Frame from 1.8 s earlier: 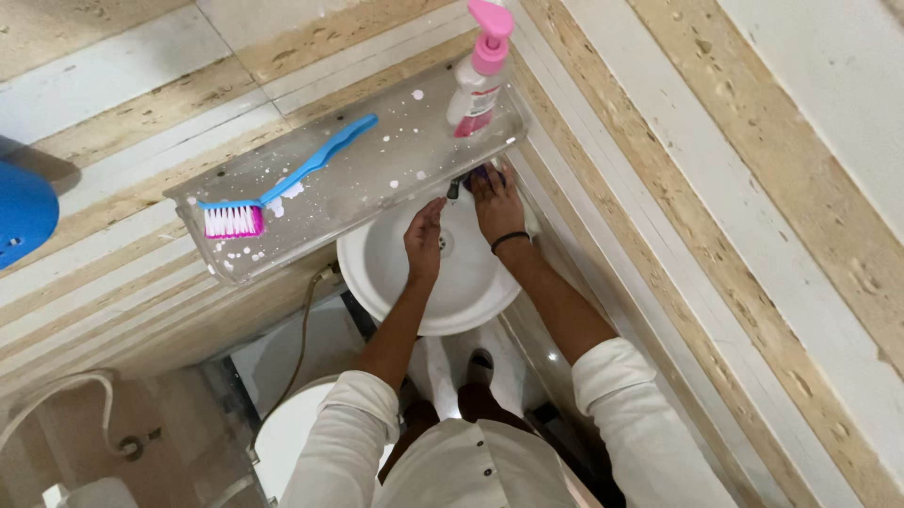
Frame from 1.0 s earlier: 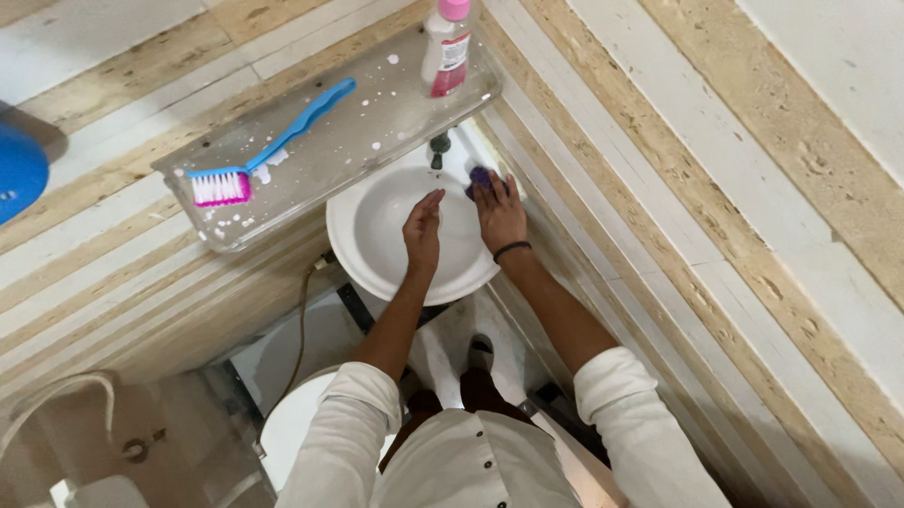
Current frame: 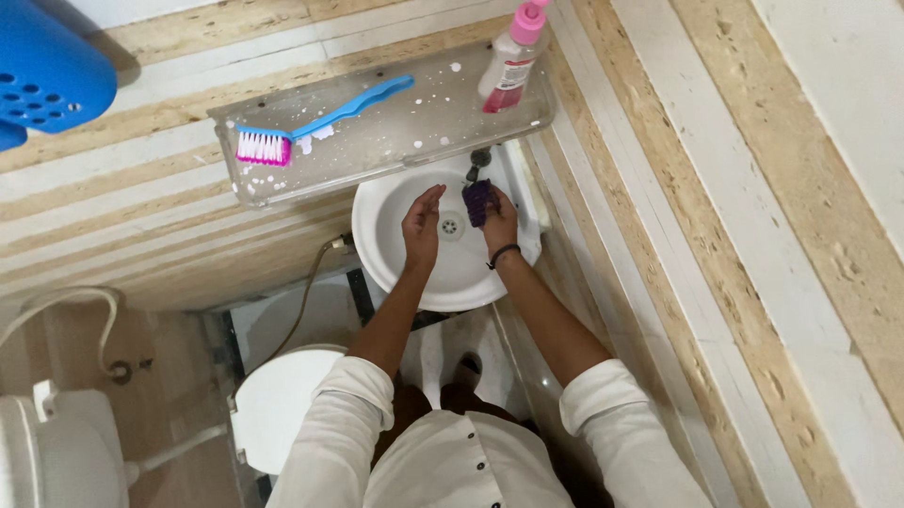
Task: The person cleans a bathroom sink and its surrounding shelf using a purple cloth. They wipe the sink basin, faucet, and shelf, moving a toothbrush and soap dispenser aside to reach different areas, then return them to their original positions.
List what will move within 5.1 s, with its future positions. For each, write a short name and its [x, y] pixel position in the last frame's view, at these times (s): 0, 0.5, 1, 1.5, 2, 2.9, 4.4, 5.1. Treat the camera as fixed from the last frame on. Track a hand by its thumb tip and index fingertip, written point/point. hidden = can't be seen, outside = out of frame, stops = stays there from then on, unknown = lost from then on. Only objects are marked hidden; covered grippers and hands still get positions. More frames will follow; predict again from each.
purple cloth: [477, 202] [459, 186] [445, 181] [443, 185] [437, 178] hidden [340, 207] [350, 201]
left hand: [435, 208]/[438, 187] [412, 199]/[413, 180] [399, 188]/[404, 180] [391, 180]/[394, 176] [384, 188]/[386, 185] [366, 195]/[370, 190] [324, 227]/[319, 207] [330, 238]/[321, 216]
right hand: [488, 202]/[485, 184] [469, 192]/[468, 175] [457, 185]/[457, 170] [456, 179]/[451, 173] [429, 170]/[440, 165] [409, 179]/[406, 170] [363, 214]/[339, 196] [364, 208]/[346, 189]

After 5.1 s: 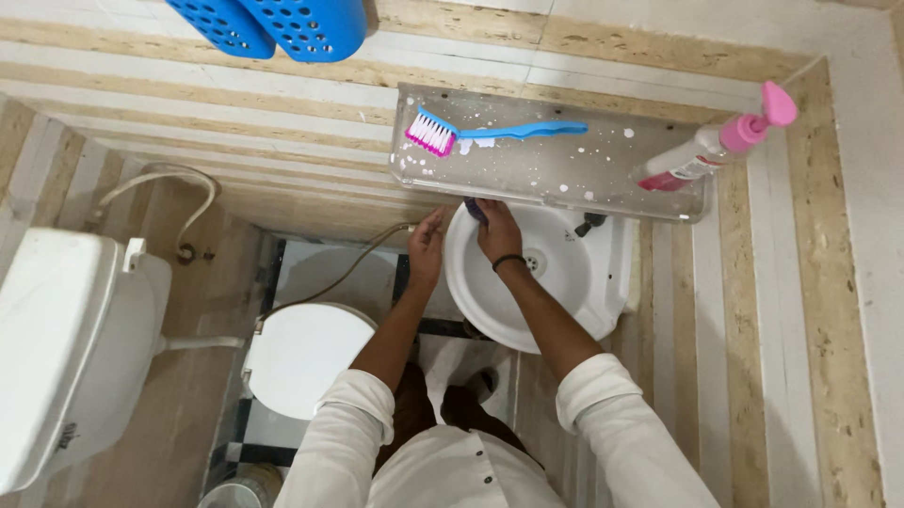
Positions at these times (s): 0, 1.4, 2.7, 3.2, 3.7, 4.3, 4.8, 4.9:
purple cloth: [476, 210] [476, 269] [562, 237] [559, 232] [554, 238] [595, 234] stops
left hand: [438, 232]/[440, 209] [454, 250]/[463, 232] [527, 233]/[539, 218] [521, 226]/[530, 217] [527, 227]/[533, 224] [554, 226]/[565, 224] [554, 232]/[568, 223] [553, 234]/[567, 223]
right hand: [485, 222]/[478, 198] [490, 280]/[475, 263] [574, 242]/[581, 232] [576, 236]/[579, 229] [572, 239]/[574, 232] [597, 228]/[612, 219] [612, 244]/[634, 229] [607, 225]/[626, 217]

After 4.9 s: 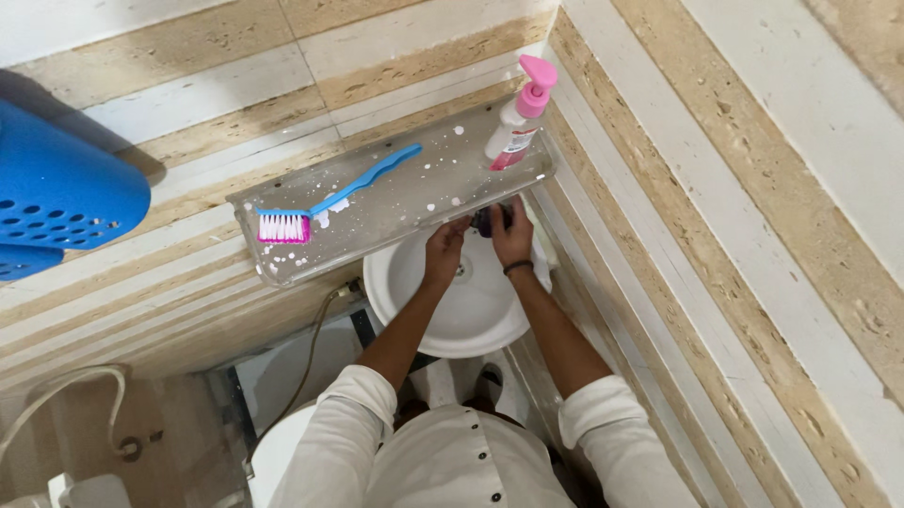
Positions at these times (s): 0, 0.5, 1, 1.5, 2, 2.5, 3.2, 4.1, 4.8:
purple cloth: [490, 222] [484, 218] [491, 218] [485, 238] [467, 211] [424, 196] [426, 172] [357, 187] [300, 207]
blue brush with pink and white bristles: [342, 195] [342, 195] [342, 195] [342, 195] [342, 195] [352, 193] [328, 157] [255, 176] [248, 189]
left hand: [459, 235]/[466, 219] [462, 237]/[468, 217] [460, 246]/[467, 222] [451, 257]/[455, 229] [399, 242]/[401, 209] [338, 225]/[339, 193] [313, 194]/[297, 171] [248, 220]/[229, 197] [227, 239]/[202, 217]
right hand: [493, 206]/[506, 191] [484, 198]/[503, 197] [493, 203]/[506, 197] [489, 230]/[493, 220] [458, 216]/[476, 194] [410, 200]/[427, 167] [423, 181]/[427, 149] [365, 216]/[363, 184] [314, 236]/[305, 205]

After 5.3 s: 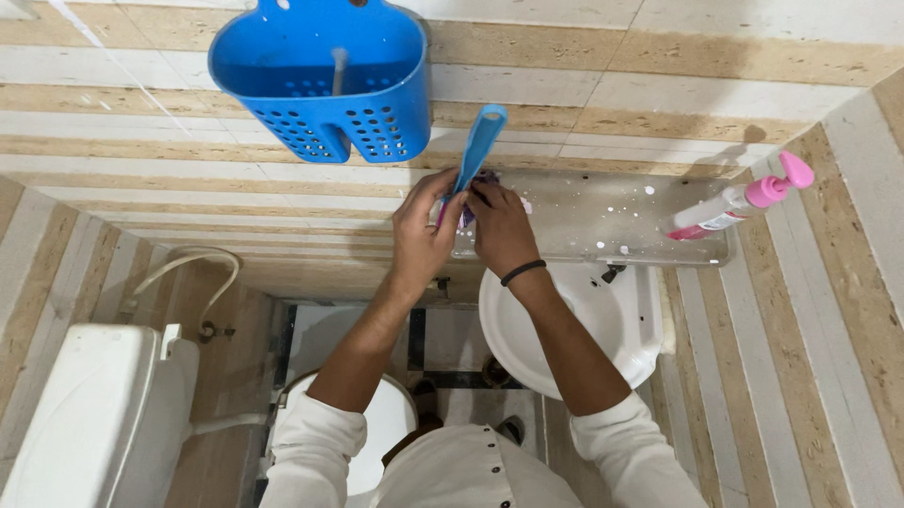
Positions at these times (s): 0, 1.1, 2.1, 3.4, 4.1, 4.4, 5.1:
purple cloth: [479, 193] [493, 225] [551, 231] [519, 192] [539, 190] [567, 198] [608, 202]
blue brush with pink and white bristles: [470, 164] [494, 167] [541, 171] [512, 154] [532, 144] [563, 151] [590, 160]
left hand: [462, 193]/[456, 169] [483, 196]/[482, 171] [527, 196]/[532, 171] [503, 180]/[502, 156] [524, 174]/[523, 147] [553, 178]/[555, 152] [578, 184]/[584, 158]
right hand: [480, 218]/[465, 192] [517, 241]/[479, 238] [582, 247]/[548, 236] [507, 221]/[491, 200] [533, 218]/[516, 188] [568, 222]/[552, 190] [604, 217]/[590, 193]

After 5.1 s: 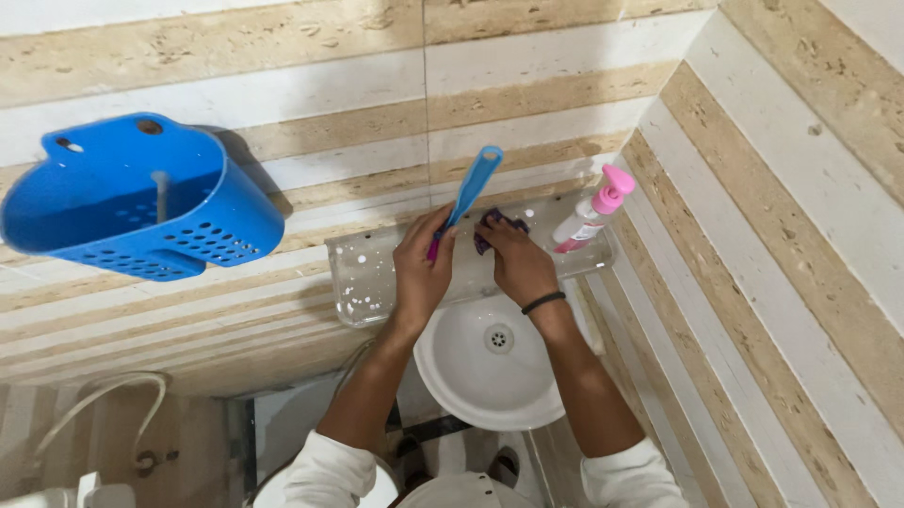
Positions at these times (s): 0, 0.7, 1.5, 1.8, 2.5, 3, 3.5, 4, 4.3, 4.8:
purple cloth: [497, 230] [433, 239] [477, 239] [472, 246] [495, 245] [500, 248] [465, 262] [387, 294] [407, 289] [441, 266]
blue brush with pink and white bristles: [465, 198] [417, 193] [449, 218] [450, 224] [442, 248] [441, 239] [434, 246] [444, 246] stops
left hand: [454, 227]/[450, 202] [405, 225]/[399, 201] [427, 241]/[432, 216] [425, 244]/[437, 219] [417, 263]/[437, 243] [425, 252]/[438, 230] [399, 257]/[405, 233] [324, 303]/[351, 258] [355, 292]/[378, 255] [395, 273]/[409, 242]
right hand: [497, 244]/[479, 226] [432, 266]/[408, 239] [485, 255]/[463, 230] [488, 257]/[474, 238] [510, 253]/[499, 230] [512, 255]/[505, 232] [473, 265]/[468, 246] [396, 304]/[380, 289] [417, 301]/[402, 287] [452, 281]/[437, 268]

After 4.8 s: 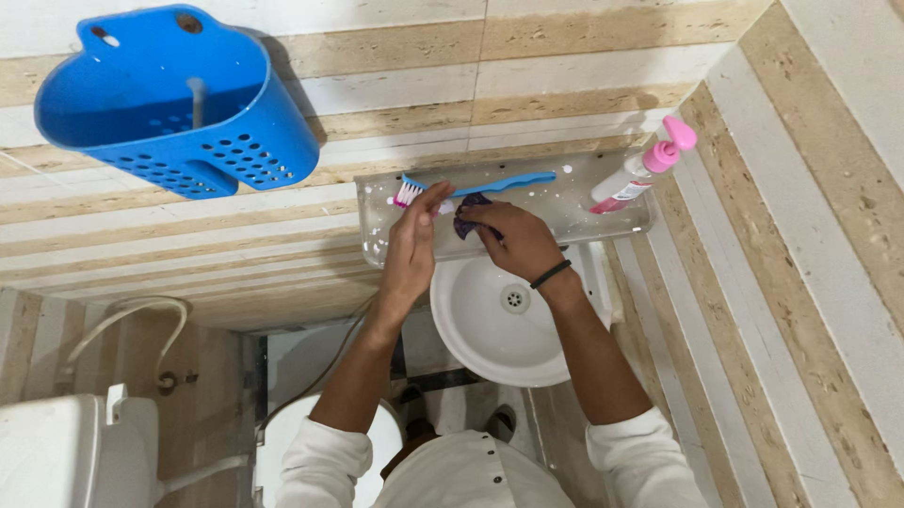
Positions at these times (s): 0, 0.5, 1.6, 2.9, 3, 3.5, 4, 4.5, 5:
purple cloth: [470, 213] [517, 210] [577, 215] [615, 197] [599, 196] [547, 197] [533, 200] [499, 208] [493, 207]
soap dispenser with pink pump: [636, 174] [636, 174] [636, 174] [559, 167] [534, 170] [421, 194] [370, 210] [375, 203] [381, 203]
left hand: [426, 211]/[442, 183] [438, 205]/[455, 181] [548, 206]/[556, 175] [552, 198]/[540, 155] [529, 202]/[518, 161] [427, 222]/[402, 183] [396, 219]/[355, 209] [399, 214]/[361, 206] [411, 221]/[355, 207]
right hand: [480, 229]/[466, 215] [529, 220]/[509, 206] [593, 221]/[588, 199] [632, 199]/[635, 181] [615, 197]/[617, 178] [564, 197]/[562, 180] [549, 203]/[547, 185] [513, 207]/[513, 189] [508, 207]/[507, 189]

